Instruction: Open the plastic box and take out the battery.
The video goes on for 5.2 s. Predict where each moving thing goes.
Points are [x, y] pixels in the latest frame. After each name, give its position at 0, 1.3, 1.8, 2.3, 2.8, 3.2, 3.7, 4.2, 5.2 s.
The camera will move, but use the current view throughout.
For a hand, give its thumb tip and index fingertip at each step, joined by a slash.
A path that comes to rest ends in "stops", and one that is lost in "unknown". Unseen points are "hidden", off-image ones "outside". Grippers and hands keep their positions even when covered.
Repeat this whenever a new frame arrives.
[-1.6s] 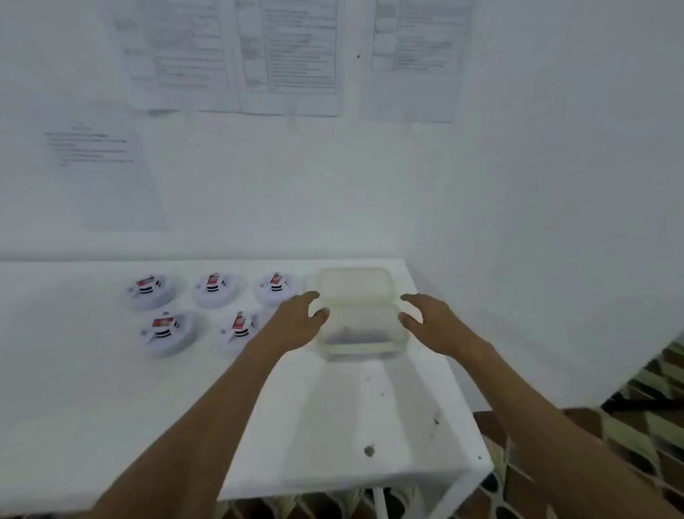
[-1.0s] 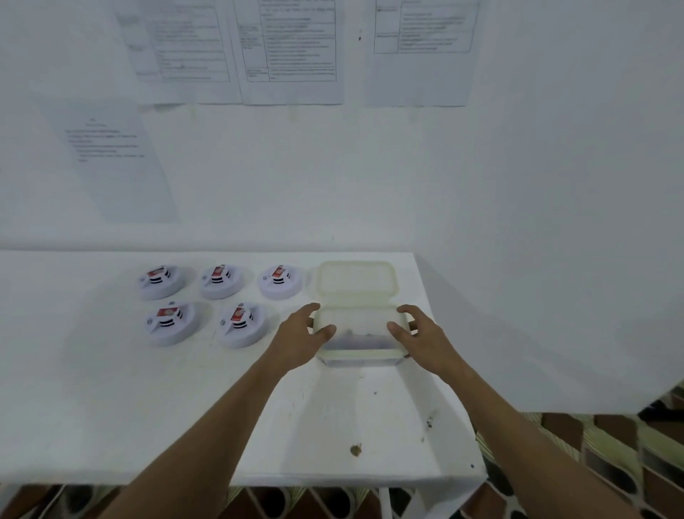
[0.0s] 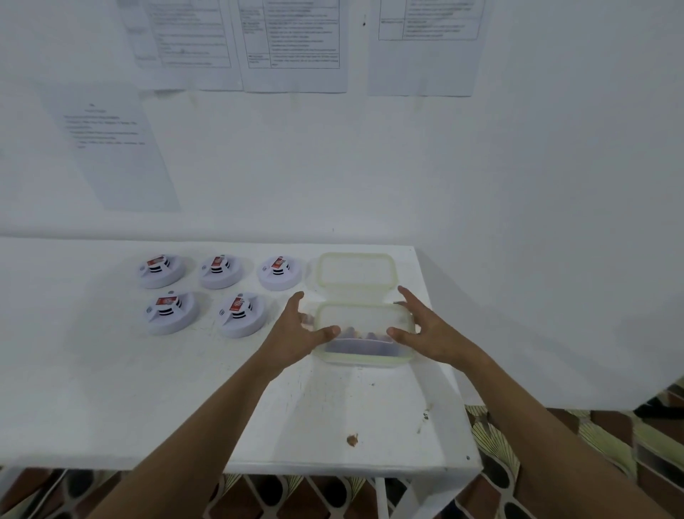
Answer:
clear plastic box with batteries: [363, 342] [363, 370] [361, 364] stops
clear lid with green rim: [363, 331] [360, 357] [360, 353] [359, 353] [364, 346] [365, 344] [356, 254] [355, 264] [353, 233]
left hand: [341, 328]/[302, 290] [350, 354]/[328, 314] [358, 343]/[329, 285] [337, 328]/[318, 296] [346, 344]/[300, 317] [345, 345]/[298, 306] [341, 253]/[307, 226] [342, 262]/[310, 241] [340, 242]/[321, 222]
right hand: [386, 330]/[398, 288] [366, 340]/[372, 305] [368, 341]/[379, 290] [376, 373]/[403, 313] [387, 356]/[412, 309] [389, 356]/[412, 304] [376, 262]/[395, 226] [372, 273]/[391, 243] [370, 243]/[380, 222]

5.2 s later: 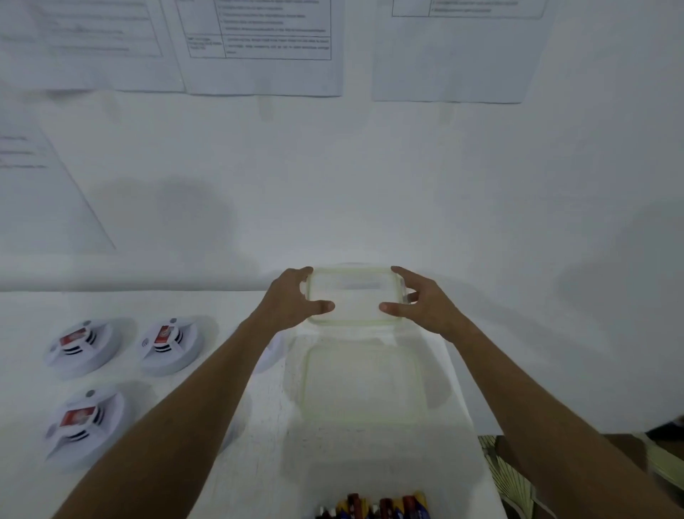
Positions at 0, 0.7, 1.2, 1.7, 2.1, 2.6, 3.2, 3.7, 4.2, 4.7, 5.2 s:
clear lid with green rim: [355, 295] [351, 316] [354, 327] [354, 327] [354, 327] [354, 327] [354, 327] [354, 327] [354, 327] [354, 327] hidden
clear lid with green rim: [358, 380] [358, 380] [363, 388] [360, 388] [360, 387] [359, 366] [354, 374] [357, 374] [360, 357] [361, 375] [358, 310]
empty clear plastic box: [358, 391] [358, 391] [362, 398] [360, 397] [360, 396] [359, 380] [354, 383] [356, 385] [360, 368] [360, 383] [355, 374]
left hand: [336, 305]/[309, 270] [327, 308]/[306, 281] [333, 373]/[301, 338] [333, 373]/[297, 335] [348, 407]/[295, 351] [346, 356]/[292, 310] [340, 355]/[315, 313] [343, 361]/[306, 319] [324, 358]/[300, 309] [323, 377]/[291, 340] [316, 307]/[276, 263]
right hand: [378, 308]/[389, 270] [387, 316]/[394, 289] [390, 378]/[402, 338] [385, 376]/[404, 329] [355, 372]/[361, 307] [361, 355]/[386, 305] [360, 355]/[383, 309] [358, 390]/[404, 312] [411, 387]/[429, 314] [408, 376]/[420, 328] [412, 315]/[429, 268]

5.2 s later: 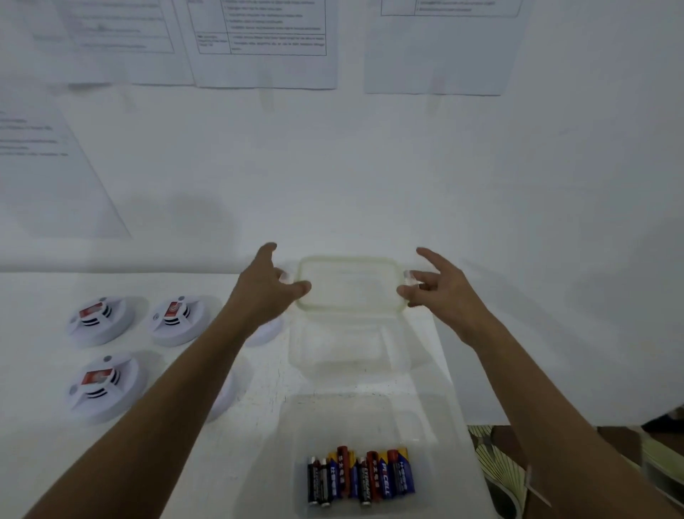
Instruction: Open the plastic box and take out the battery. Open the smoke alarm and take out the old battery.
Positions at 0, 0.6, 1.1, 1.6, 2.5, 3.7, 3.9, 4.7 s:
clear plastic box with batteries: [358, 454] [358, 454] [358, 454] [358, 454] [353, 409] stops
clear lid with green rim: [349, 285] [350, 293] [346, 298] stops
round white smoke alarm: [221, 396] [221, 396] [221, 396] [221, 396] [221, 396] [221, 396] [64, 432] outside
red AA battery: [343, 470] [343, 470] [343, 470] [343, 470] [339, 422] [323, 426] [323, 426] hidden
red AA battery: [374, 475] [374, 475] [374, 475] [374, 475] [367, 425] [344, 433] [344, 433] hidden
left hand: [311, 281]/[275, 242] [317, 294]/[292, 263] [318, 320]/[292, 282] outside/[290, 400] [332, 462]/[282, 371] [170, 429]/[174, 354] [170, 421]/[180, 360] [121, 403]/[121, 336]
right hand: [399, 289]/[416, 249] [384, 303]/[398, 266] [396, 325]/[409, 287] [416, 504]/[429, 390] [398, 463]/[415, 371] [183, 435]/[226, 352] [177, 438]/[223, 353] [147, 434]/[187, 339]

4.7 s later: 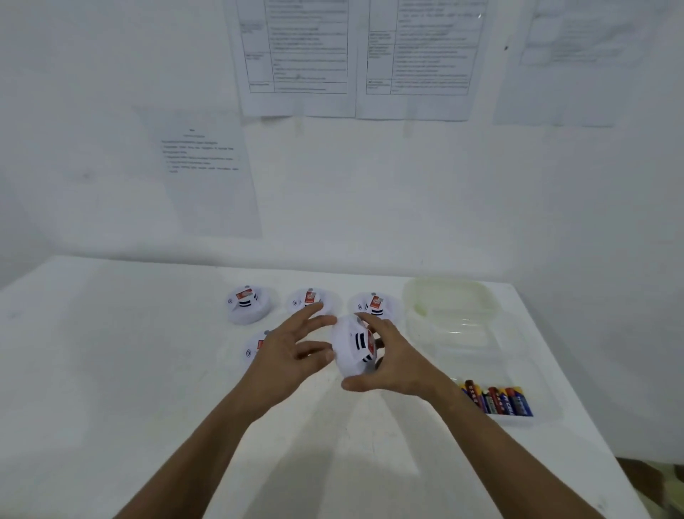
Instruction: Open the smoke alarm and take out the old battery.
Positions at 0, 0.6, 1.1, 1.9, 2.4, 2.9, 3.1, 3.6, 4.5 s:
round white smoke alarm: [354, 346] [360, 347] [351, 353] [355, 355] [357, 356] [358, 355] [359, 355] [365, 363] [376, 373]
white mounting plate cover: hidden [360, 344] [352, 349] [354, 352] [355, 352] [357, 351] [357, 352] [345, 350] [322, 411]
left hand: [332, 353]/[325, 304] [352, 387]/[339, 313] [347, 389]/[340, 321] [348, 379]/[337, 333] [343, 376]/[342, 329] [353, 380]/[339, 335] [353, 381]/[345, 334] [341, 384]/[330, 341] [329, 386]/[329, 354]
right hand: [341, 383]/[355, 315] [360, 391]/[357, 321] [354, 403]/[346, 326] [362, 398]/[346, 326] [363, 400]/[349, 328] [363, 396]/[349, 327] [364, 396]/[351, 327] [362, 402]/[354, 330] [382, 422]/[369, 343]

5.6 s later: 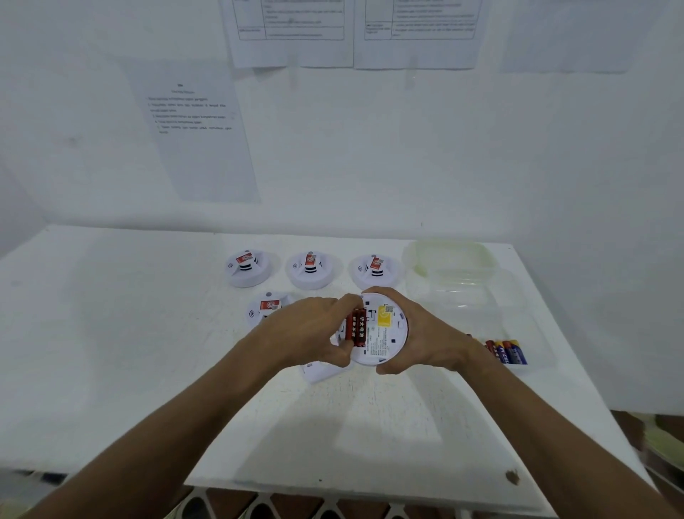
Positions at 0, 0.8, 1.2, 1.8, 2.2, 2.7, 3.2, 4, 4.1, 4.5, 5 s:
round white smoke alarm: [374, 329] [440, 297] [531, 291] [528, 286] [525, 287] [509, 287] [491, 291] [520, 282] [531, 283] [537, 285] [539, 291]
red AA battery: [351, 326] [418, 290] [450, 280] [440, 294] [487, 297] [487, 297] [487, 297] [487, 297] [487, 297] [487, 297] [469, 299]
red AA battery: [361, 327] [427, 292] [522, 286] [520, 281] [515, 281] [499, 282] [481, 286] [471, 250] [459, 268] [442, 301] [443, 305]
left hand: [356, 341]/[363, 297] [426, 300]/[421, 294] [452, 264]/[453, 275] [446, 277]/[441, 280] [497, 263]/[503, 251] [496, 289]/[500, 262] [479, 295]/[481, 270] [471, 239]/[469, 234] [464, 255]/[459, 251] [447, 290]/[441, 289] [463, 299]/[450, 287]
right hand: [379, 369]/[361, 300] [439, 339]/[430, 271] [526, 333]/[524, 269] [526, 324]/[520, 265] [525, 325]/[514, 264] [508, 328]/[496, 261] [493, 331]/[479, 266] [516, 321]/[512, 259] [528, 322]/[524, 261] [537, 321]/[532, 263] [540, 325]/[532, 269]

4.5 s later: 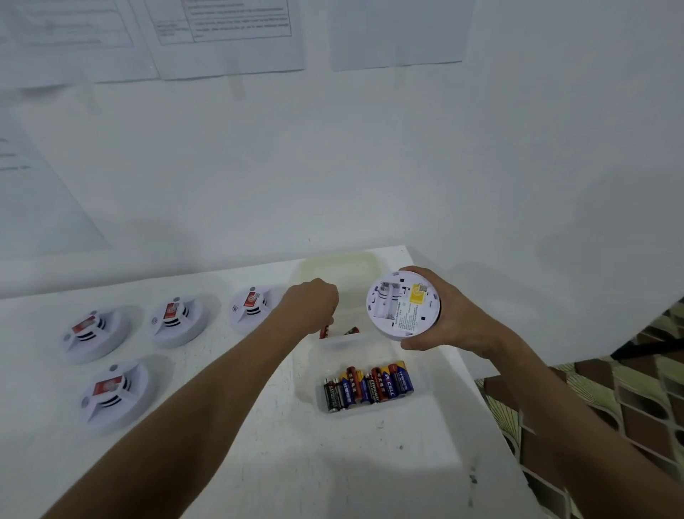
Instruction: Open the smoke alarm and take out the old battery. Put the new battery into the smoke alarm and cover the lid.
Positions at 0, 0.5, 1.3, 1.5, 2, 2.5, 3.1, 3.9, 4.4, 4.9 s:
round white smoke alarm: [403, 305] [407, 309] [356, 321] [393, 338] [435, 362] [433, 363] [443, 362] [434, 371] [443, 353] [459, 363]
red AA battery: [351, 332] [338, 333] [327, 323] stops
red AA battery: [354, 384] [354, 384] [354, 384] [354, 384] [353, 374] [396, 334] [421, 363] [410, 371] [420, 353] [435, 361]
left hand: [329, 316]/[322, 317] [348, 322]/[331, 314] [302, 359]/[300, 351] [354, 384]/[349, 358] [359, 398]/[347, 364] [399, 334]/[391, 315] [414, 378]/[413, 371] [415, 387]/[408, 335] [406, 344]/[402, 335] [386, 380]/[373, 358]
right hand: [405, 347]/[397, 280] [410, 350]/[400, 285] [360, 373]/[346, 295] [396, 392]/[381, 310] [439, 416]/[424, 330] [439, 416]/[419, 333] [448, 417]/[428, 330] [443, 425]/[415, 338] [452, 407]/[429, 326] [466, 413]/[445, 335]

